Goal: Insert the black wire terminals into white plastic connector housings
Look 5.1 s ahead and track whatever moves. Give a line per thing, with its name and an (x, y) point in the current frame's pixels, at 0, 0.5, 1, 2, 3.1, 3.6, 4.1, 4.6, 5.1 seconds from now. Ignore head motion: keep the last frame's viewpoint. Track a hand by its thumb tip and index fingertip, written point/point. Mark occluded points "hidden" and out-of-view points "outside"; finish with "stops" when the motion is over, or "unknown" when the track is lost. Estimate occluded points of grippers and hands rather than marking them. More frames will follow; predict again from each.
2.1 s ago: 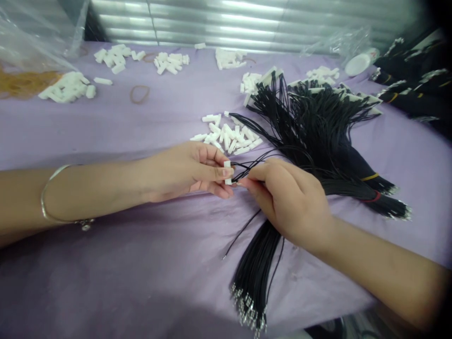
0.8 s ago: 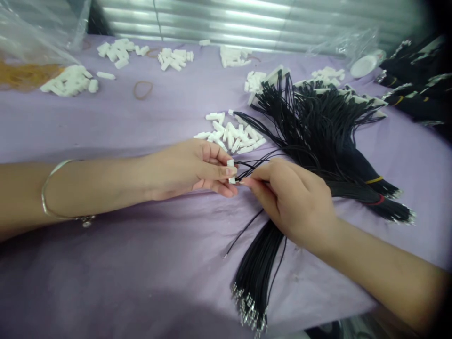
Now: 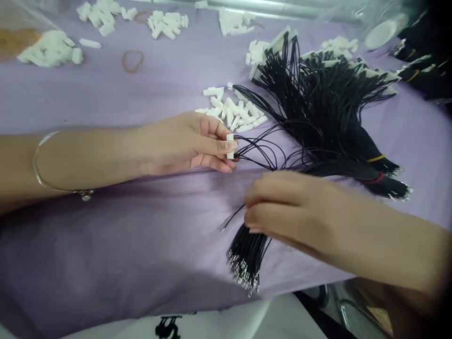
white connector housing with black wires: (230, 146) (230, 147) (229, 144) (231, 161) (230, 163) (229, 168) (228, 170) (240, 138) hidden
black wire with metal terminal: hidden (233, 209) (252, 196) (255, 157) (252, 160) (249, 162) (242, 164) hidden hidden
left hand: (235, 148)/(231, 143) (236, 163)/(232, 146) (237, 149)/(231, 142) (236, 164)/(232, 160) (235, 167)/(232, 162) (238, 172)/(229, 167) (237, 175)/(228, 171) (239, 165)/(256, 148) (231, 223)/(250, 219)
right hand: (253, 213)/(252, 219) (254, 226)/(253, 236) (258, 198)/(263, 206) (265, 163)/(265, 172) (262, 166)/(260, 175) (257, 164)/(253, 173) (249, 167)/(245, 175) (289, 139)/(292, 120) (444, 9)/(433, 64)

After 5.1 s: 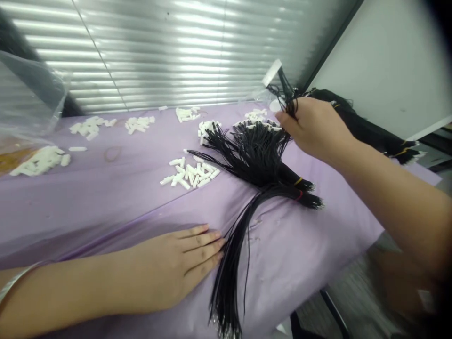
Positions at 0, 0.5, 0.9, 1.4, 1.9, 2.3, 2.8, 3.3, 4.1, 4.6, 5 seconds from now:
white plastic connector housing: hidden hidden hidden (199, 230) (198, 215) (198, 212) (197, 214) (195, 213) stops
black wire with metal terminal: hidden hidden hidden hidden hidden (206, 261) (212, 218) (211, 218) (210, 219) stops
left hand: (204, 273)/(225, 263) (202, 281)/(217, 278) (197, 227)/(205, 232) (203, 232)/(211, 223) (204, 217)/(207, 214) (203, 220)/(206, 219) (203, 219)/(203, 217) (201, 217)/(202, 215) (203, 219)/(199, 216) stops
right hand: (274, 119)/(287, 136) (228, 147)/(240, 153) (210, 178)/(208, 180) (209, 218)/(207, 218) (220, 266)/(225, 279) (214, 262)/(202, 267) (216, 222)/(221, 227) (221, 221)/(222, 227) (218, 222)/(213, 229) (212, 222)/(212, 230) (207, 220)/(210, 230)

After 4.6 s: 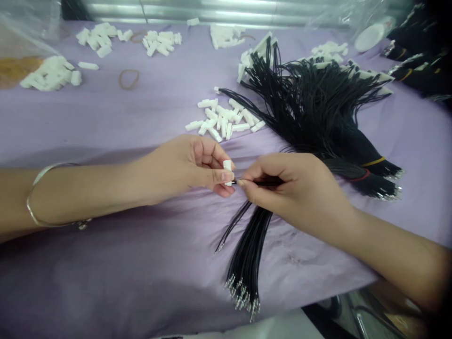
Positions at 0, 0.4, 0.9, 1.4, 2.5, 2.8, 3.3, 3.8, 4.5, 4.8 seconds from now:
white plastic connector housing: (227, 172) (226, 172) (226, 168) (232, 175) (231, 157) (231, 161) (229, 172) (228, 170) (228, 173) (228, 174)
black wire with metal terminal: (244, 182) (242, 179) (242, 176) (244, 181) (238, 176) (243, 178) (249, 188) (247, 186) (247, 192) (247, 193)
black wire with metal terminal: hidden hidden hidden hidden (228, 240) (247, 213) (256, 166) (256, 166) (257, 169) (255, 173)
left hand: (237, 177)/(232, 174) (235, 177)/(232, 174) (237, 177)/(232, 171) (239, 186)/(238, 172) (235, 166)/(248, 150) (237, 170)/(249, 153) (238, 173)/(246, 165) (237, 169)/(245, 163) (236, 174)/(247, 167) (238, 176)/(246, 169)
right hand: (246, 185)/(245, 194) (241, 181)/(243, 194) (238, 180)/(238, 190) (244, 179)/(245, 189) (231, 231)/(235, 236) (251, 209)/(252, 217) (261, 172)/(269, 178) (267, 171)/(263, 178) (269, 174)/(266, 181) (267, 176)/(266, 184)

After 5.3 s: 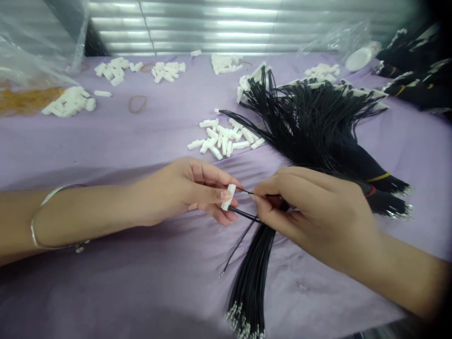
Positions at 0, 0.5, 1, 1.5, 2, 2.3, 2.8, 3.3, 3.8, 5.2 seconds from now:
white plastic connector housing: (228, 197) (231, 196) (228, 196) (228, 198) (229, 196) (229, 199) (231, 191) (230, 193) (230, 193) (245, 143)
black wire with metal terminal: (237, 245) (237, 245) (237, 245) (237, 245) (237, 245) (237, 245) (237, 245) (248, 226) (260, 193) hidden
left hand: (236, 197)/(247, 192) (237, 200)/(248, 196) (236, 194)/(246, 198) (237, 198)/(247, 198) (238, 197)/(247, 193) (239, 202)/(248, 199) (238, 196)/(250, 193) (236, 193)/(241, 184) (237, 194)/(241, 185) (257, 159)/(256, 165)
right hand: (262, 193)/(260, 202) (254, 193)/(252, 197) (251, 190)/(249, 194) (248, 196)/(248, 201) (252, 193)/(252, 206) (247, 196)/(245, 201) (250, 200)/(247, 197) (255, 227)/(252, 235) (271, 196)/(267, 206) (259, 269)/(263, 280)

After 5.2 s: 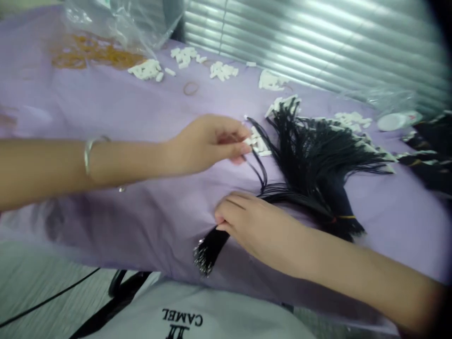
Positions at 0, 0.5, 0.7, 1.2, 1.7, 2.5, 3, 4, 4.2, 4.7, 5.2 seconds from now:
white plastic connector housing: (248, 143) (221, 177) (222, 179) (222, 179) (222, 181) stops
left hand: (251, 154)/(249, 159) (231, 178)/(229, 174) (229, 179)/(227, 176) (228, 181)/(227, 177) (228, 182)/(227, 177) (228, 185)/(225, 178) (228, 184)/(225, 178) (230, 183)/(230, 182) (230, 188)/(228, 186) (229, 184)/(228, 181) (229, 185)/(228, 182)
right hand: (224, 224)/(224, 233) (246, 192)/(244, 199) (250, 193)/(245, 198) (247, 195)/(243, 201) (245, 197)/(242, 201) (244, 196)/(240, 201) (238, 196)/(234, 201) (213, 227)/(214, 237) (213, 231)/(214, 241) (245, 197)/(242, 204) (240, 195)/(234, 199)

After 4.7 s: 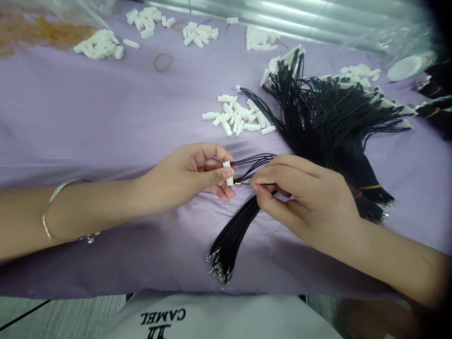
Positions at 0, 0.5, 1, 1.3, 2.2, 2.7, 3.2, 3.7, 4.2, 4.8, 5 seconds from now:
left hand: (236, 174)/(234, 169) (236, 174)/(235, 172) (237, 171)/(234, 167) (235, 170)/(233, 169) (240, 183)/(238, 185) (241, 184)/(238, 185) (243, 182)/(235, 184) (242, 183)/(236, 184) (243, 182)/(236, 181) (240, 179)/(238, 178) (240, 177)/(237, 177)
right hand: (259, 187)/(257, 196) (253, 185)/(246, 192) (244, 210)/(234, 216) (226, 234)/(229, 239) (258, 180)/(259, 190) (259, 177)/(258, 185) (257, 175)/(256, 182) (255, 180)/(255, 186) (253, 186)/(247, 191) (232, 228)/(228, 235) (237, 225)/(232, 232)

